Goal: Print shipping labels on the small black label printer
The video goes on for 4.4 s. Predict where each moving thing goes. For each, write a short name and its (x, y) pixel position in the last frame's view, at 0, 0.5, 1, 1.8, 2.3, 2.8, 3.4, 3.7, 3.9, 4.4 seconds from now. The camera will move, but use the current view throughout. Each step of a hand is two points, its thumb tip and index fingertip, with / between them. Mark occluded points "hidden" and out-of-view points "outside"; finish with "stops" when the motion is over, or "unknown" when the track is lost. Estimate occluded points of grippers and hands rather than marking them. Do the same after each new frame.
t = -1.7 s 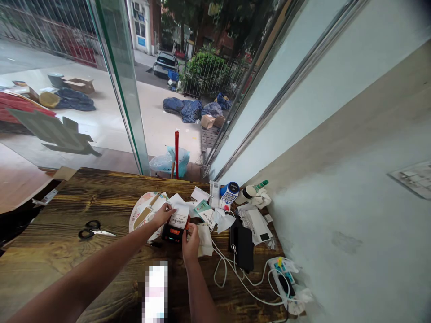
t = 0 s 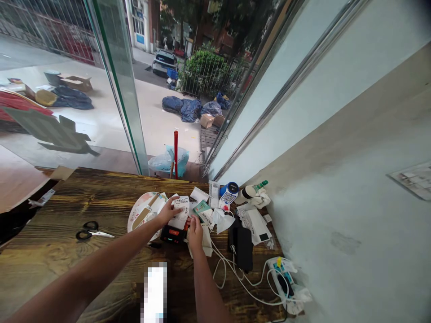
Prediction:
white shipping label strip: (179, 213) (179, 213) (179, 210) (178, 216) (174, 228) (178, 231) (142, 241) (137, 246) (134, 259) (141, 265)
left hand: (184, 209)/(179, 199) (172, 222)/(172, 214) (164, 227)/(167, 216) (174, 214)/(175, 213) (177, 207)/(179, 216) unknown
right hand: (192, 219)/(189, 215) (186, 224)/(186, 225) (187, 220)/(188, 222) (173, 227)/(175, 222) (169, 240)/(170, 235) (179, 243)/(178, 236) (145, 266)/(153, 251) (138, 262)/(139, 247) (133, 261)/(138, 247) (159, 237)/(164, 234)

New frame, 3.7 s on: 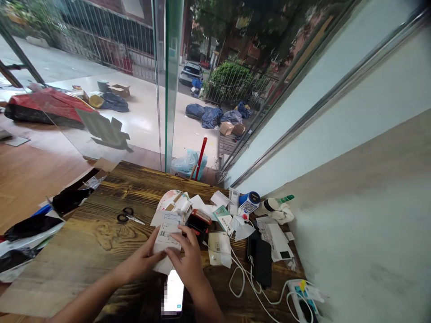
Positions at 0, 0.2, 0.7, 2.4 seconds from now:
white shipping label strip: (168, 235) (165, 246) (169, 253) (126, 305)
left hand: (166, 250)/(164, 228) (166, 250)/(164, 233) (162, 268)/(161, 262) (124, 309)/(121, 298)
right hand: (170, 248)/(172, 236) (167, 247)/(171, 236) (187, 231)/(189, 229) (139, 262)/(142, 259)

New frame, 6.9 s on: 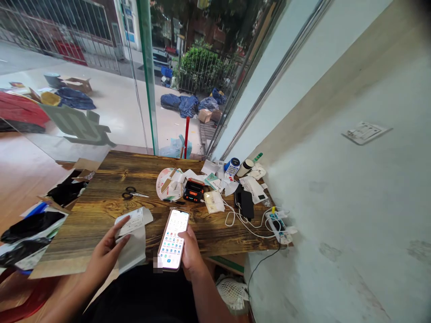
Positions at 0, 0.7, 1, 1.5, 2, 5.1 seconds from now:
smartphone: (173, 240) (169, 237) (170, 232) (170, 233) (170, 233) (132, 255)
white shipping label strip: (132, 238) (148, 232) (156, 240) (159, 213) (158, 212) hidden
left hand: (131, 230)/(128, 216) (154, 221)/(161, 219) (166, 217)/(171, 213) (167, 220)/(170, 211) (163, 236)/(167, 212) unknown
right hand: (177, 235)/(178, 223) (175, 239)/(176, 224) (171, 247)/(181, 217) (171, 253)/(182, 217) (175, 254)/(181, 215) (140, 286)/(144, 225)

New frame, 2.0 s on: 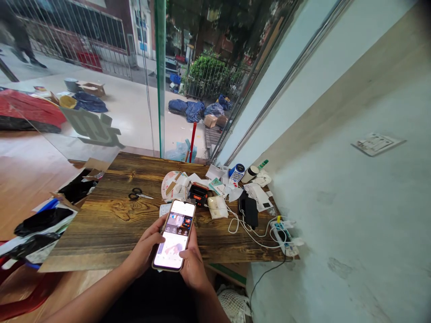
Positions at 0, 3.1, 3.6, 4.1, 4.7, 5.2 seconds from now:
smartphone: (174, 235) (142, 253) (160, 241) (179, 235) (181, 230) (181, 230)
white shipping label strip: (164, 214) hidden (133, 228) (134, 235) (157, 233) (159, 238)
right hand: (179, 257)/(185, 218) (146, 285)/(151, 225) (170, 241)/(167, 221) (186, 228)/(186, 229) (155, 225)/(158, 218) unknown

